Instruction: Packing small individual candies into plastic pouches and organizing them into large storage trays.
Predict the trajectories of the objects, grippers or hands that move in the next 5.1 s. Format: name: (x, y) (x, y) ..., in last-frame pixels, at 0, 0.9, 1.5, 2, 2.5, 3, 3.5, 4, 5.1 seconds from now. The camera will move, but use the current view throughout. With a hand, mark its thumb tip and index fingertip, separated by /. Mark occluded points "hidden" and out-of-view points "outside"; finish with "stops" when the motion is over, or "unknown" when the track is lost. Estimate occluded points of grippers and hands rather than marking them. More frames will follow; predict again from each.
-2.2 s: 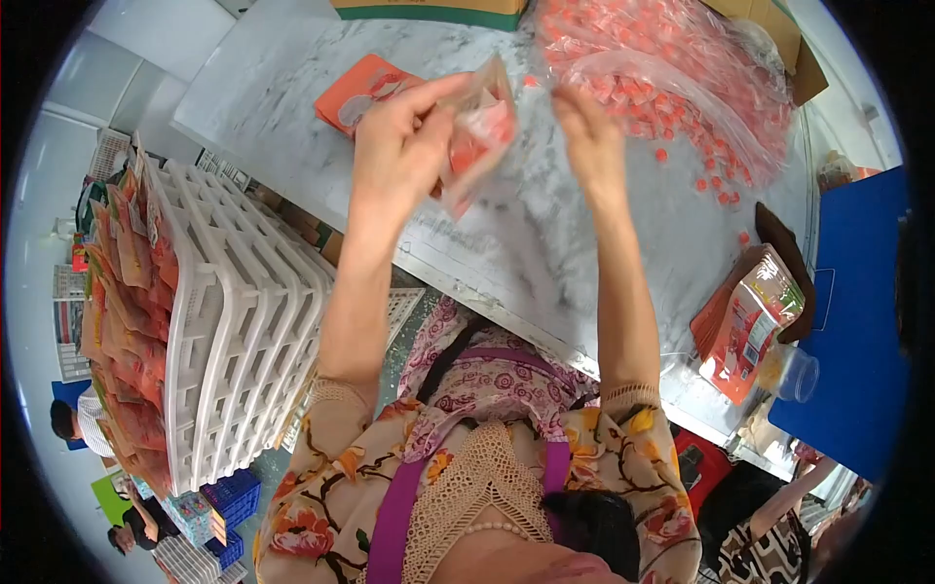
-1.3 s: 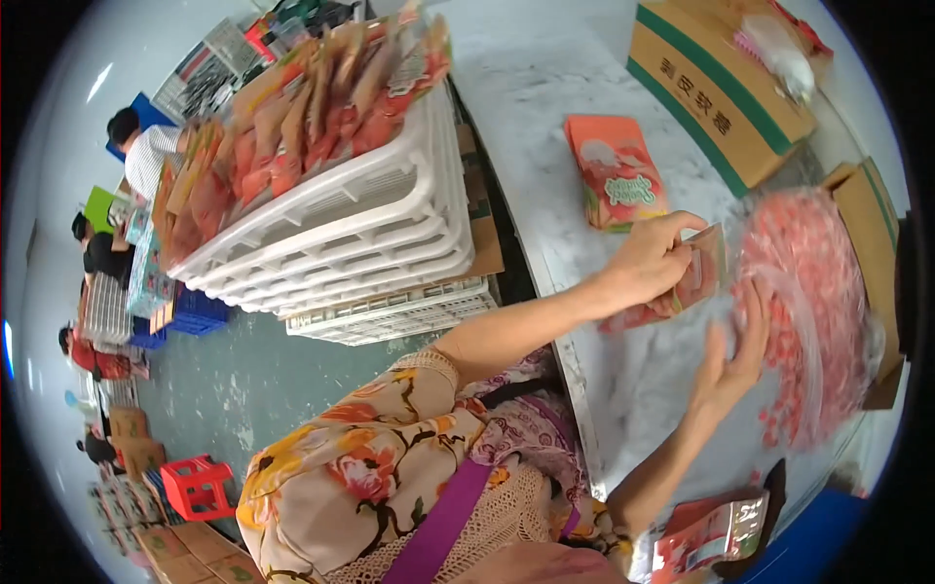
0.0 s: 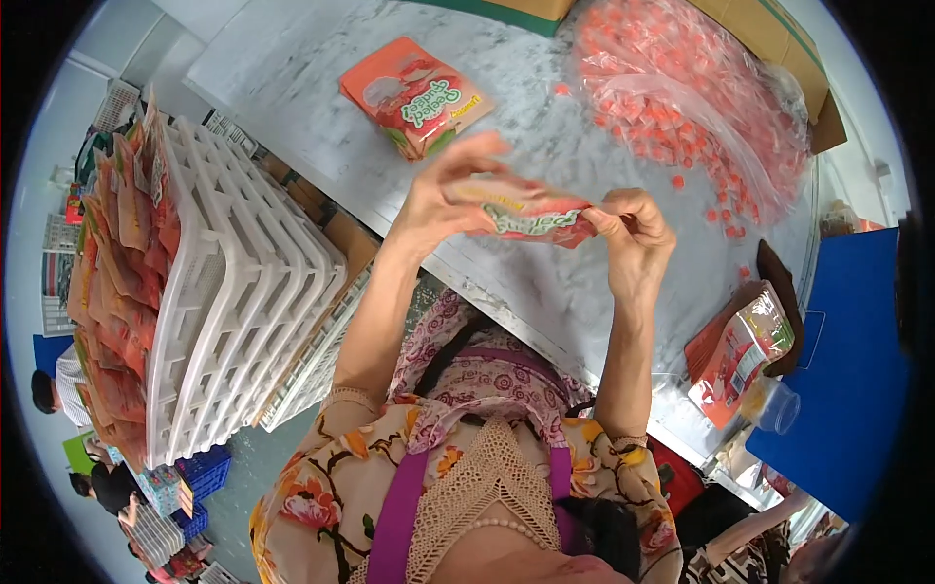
red Peeled Fudge pouch: (523, 212) (526, 257) (525, 208) (409, 16) (195, 35) (156, 112) hidden hidden hidden
left hand: (487, 180)/(496, 168) (525, 229)/(524, 219) (528, 169)/(515, 148) (220, 41)/(238, 8) (134, 150)/(135, 145) (126, 125)/(121, 124) (424, 46)/(430, 43) (582, 198)/(601, 189) (579, 281)/(603, 241)
right hand: (589, 209)/(602, 210) (548, 236)/(571, 225) (589, 189)/(606, 164) outside (204, 5)/(214, 9) (139, 111)/(159, 118) (676, 152)/(693, 143) (679, 255)/(676, 238) (690, 286)/(690, 276)

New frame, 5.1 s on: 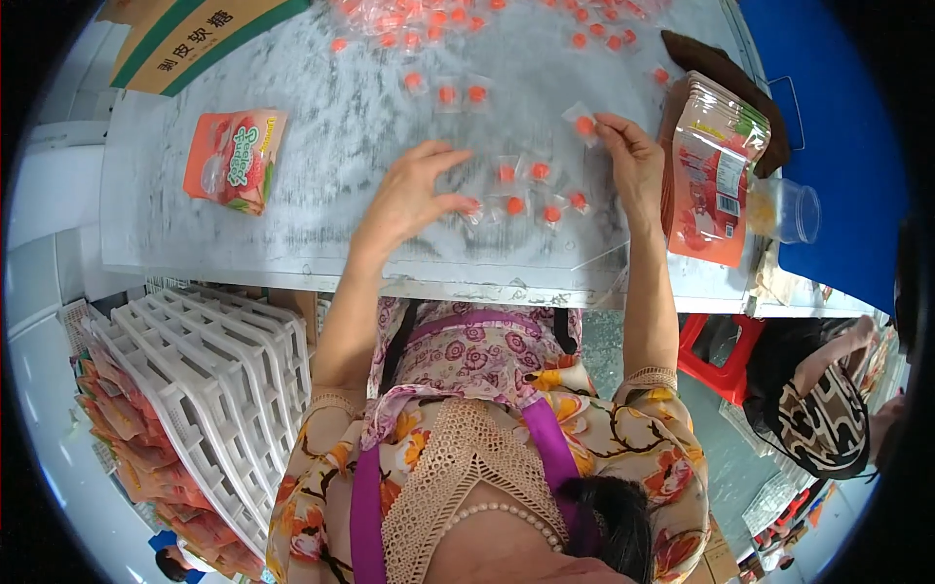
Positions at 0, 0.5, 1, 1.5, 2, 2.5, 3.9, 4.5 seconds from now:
handful of wrapped red candies: (529, 193) (535, 193) (526, 212) (522, 203) stops
handful of wrapped red candies: hidden hidden hidden hidden hidden hidden (429, 34) (424, 88)
left hand: (466, 206)/(466, 151) (504, 217)/(508, 158) (506, 230)/(504, 186) (428, 96)/(422, 71) (409, 57)/(409, 33) (413, 83)/(410, 59) (398, 46)/(399, 14) (394, 85)/(389, 73)
right hand: (601, 130)/(596, 118) (605, 175)/(590, 152) (570, 211)/(547, 193) (550, 106)/(533, 83) (511, 42)/(485, 29) (506, 55)/(481, 40) (469, 42)/(444, 22) (482, 68)/(456, 54)

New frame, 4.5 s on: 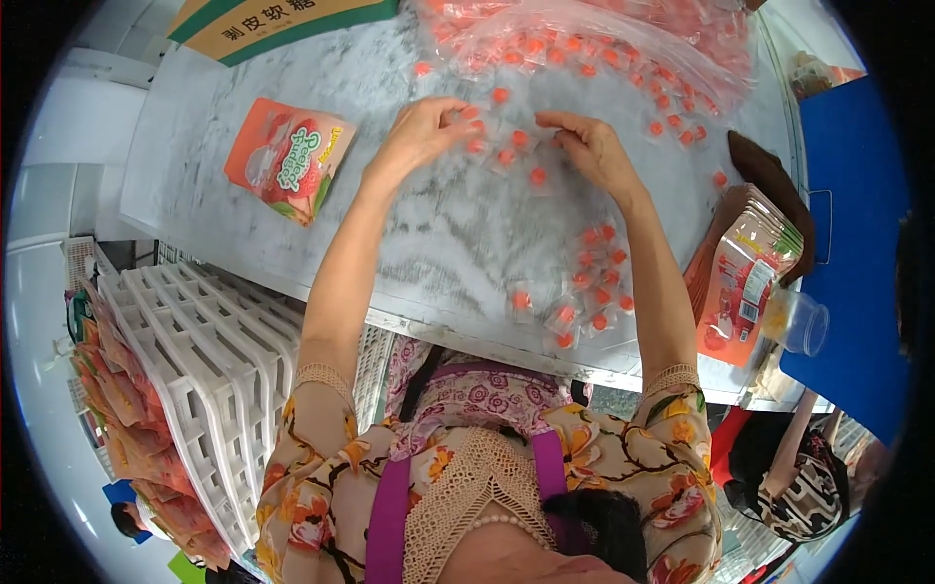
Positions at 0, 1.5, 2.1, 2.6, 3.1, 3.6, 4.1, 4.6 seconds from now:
red Peeled Fudge pouch: (289, 158) (289, 158) (285, 154) (314, 189) (341, 203) (391, 194) (341, 190) (409, 191)
handful of wrapped red candies: (504, 143) (514, 220) (514, 220) (514, 220) (514, 220) (514, 220) (518, 233) (511, 256)
left hand: (472, 128)/(469, 114) (458, 227)/(477, 175) (325, 185)/(306, 163) (363, 229)/(338, 236) (382, 228)/(375, 239) (363, 231)/(378, 217) (306, 212)/(310, 189) (380, 203)/(397, 177)
right hand: (562, 135)/(540, 114) (586, 210)/(570, 186) (621, 307)/(630, 282) (399, 250)/(372, 228) (435, 244)/(405, 226) (442, 270)/(420, 249) (460, 289)/(465, 218) (475, 268)/(481, 252)

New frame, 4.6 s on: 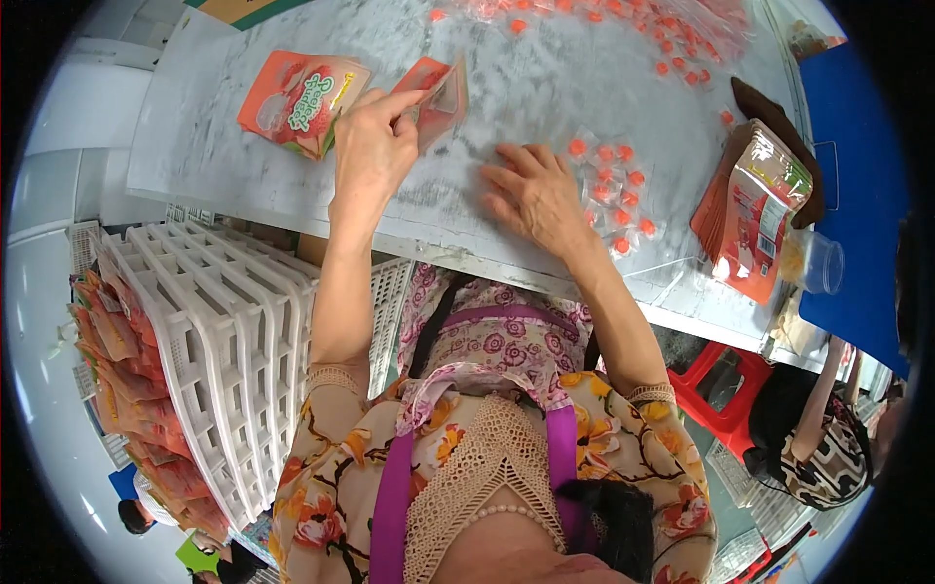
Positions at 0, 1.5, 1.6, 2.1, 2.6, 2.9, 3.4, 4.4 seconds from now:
red Peeled Fudge pouch: (431, 99) (507, 100) (518, 87) (524, 96) (543, 116) (543, 125) (554, 128) (558, 125)
handful of wrapped red candies: (617, 194) (617, 194) (617, 194) (606, 181) (629, 172) (661, 122) (578, 127) hidden
handful of wrapped red candies: (529, 182) (554, 102) (551, 95) hidden hidden hidden hidden hidden
left hand: (400, 117)/(417, 94) (520, 118)/(527, 96) (524, 115)/(530, 97) (485, 88)/(493, 61) (509, 118)/(520, 86) (545, 144)/(569, 112) (531, 129)/(552, 98) (510, 106)/(543, 80)
right hand: (493, 192)/(499, 176) (544, 84)/(567, 54) (529, 88)/(563, 52) (569, 223)/(606, 174) (626, 178)/(636, 167) (666, 104)/(671, 107) (580, 142)/(604, 116) (612, 133)/(621, 101)

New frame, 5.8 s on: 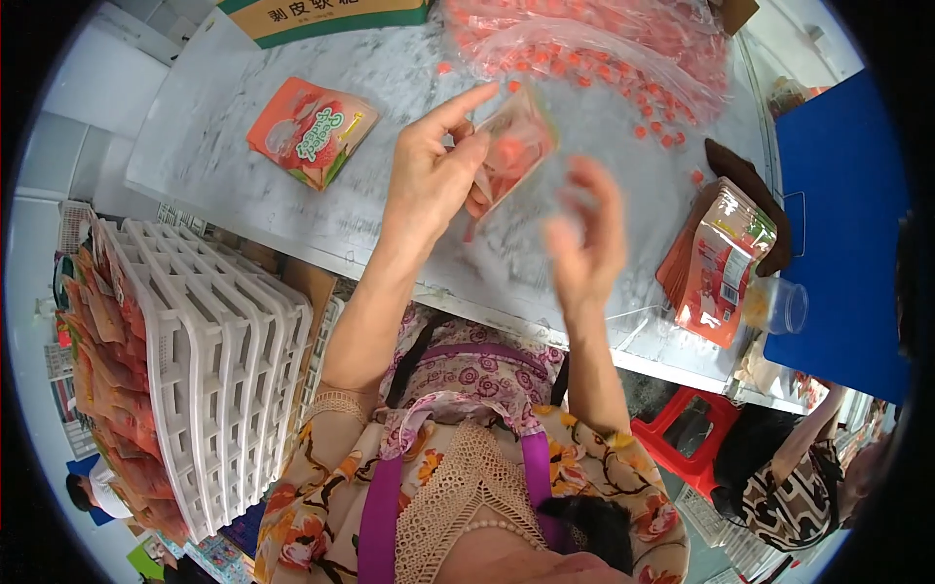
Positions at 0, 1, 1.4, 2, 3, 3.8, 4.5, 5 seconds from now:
red Peeled Fudge pouch: (507, 153) (495, 183) (461, 183) (337, 239) (101, 76) (108, 252) hidden hidden
handful of wrapped red candies: hidden hidden hidden hidden hidden hidden (574, 69) (571, 172)
left hand: (491, 143)/(506, 101) (445, 158)/(452, 157) (428, 174)/(432, 160) (320, 195)/(317, 183) (86, 200)/(92, 166) (79, 252)/(81, 236) (336, 12)/(347, 6) (522, 145)/(543, 122)
right hand: (572, 192)/(589, 160) (544, 180)/(553, 177) (509, 170)/(519, 157) (335, 186)/(345, 149) unknown

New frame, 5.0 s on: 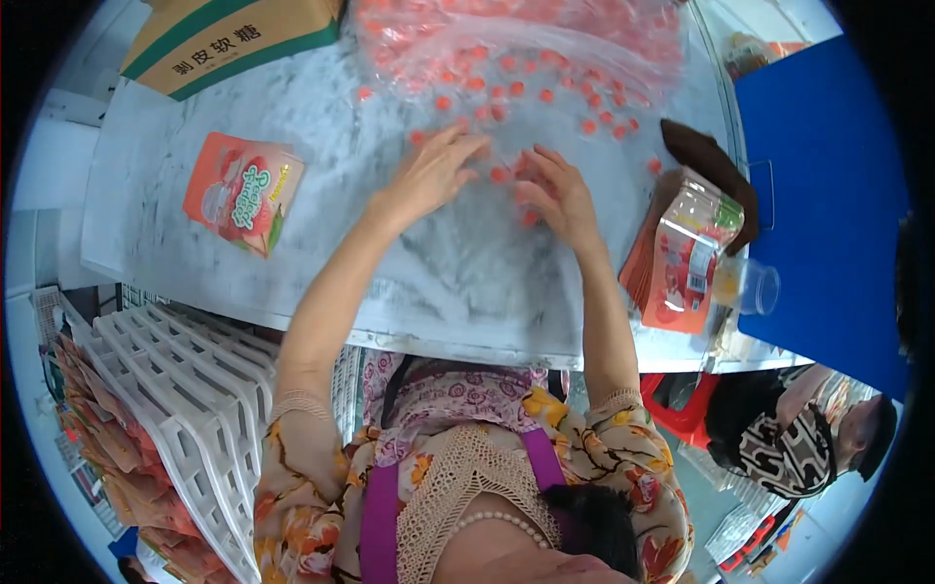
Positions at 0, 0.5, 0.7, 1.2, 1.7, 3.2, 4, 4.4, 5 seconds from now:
handful of wrapped red candies: (519, 187) (544, 236) (535, 241) (511, 242) (561, 278) stops
left hand: (462, 166)/(481, 138) (481, 233)/(493, 205) (493, 248)/(500, 219) (498, 252)/(503, 225) (454, 248)/(455, 216) (416, 142)/(431, 120) (417, 213)/(427, 182) (441, 247)/(451, 195) (463, 251)/(457, 192)
right hand: (528, 182)/(532, 152) (593, 220)/(593, 199) (547, 235)/(551, 201) (517, 269)/(525, 219) (645, 259)/(633, 234) (528, 160)/(503, 139) (534, 177)/(508, 158) (531, 185)/(504, 164) (531, 205)/(507, 187)

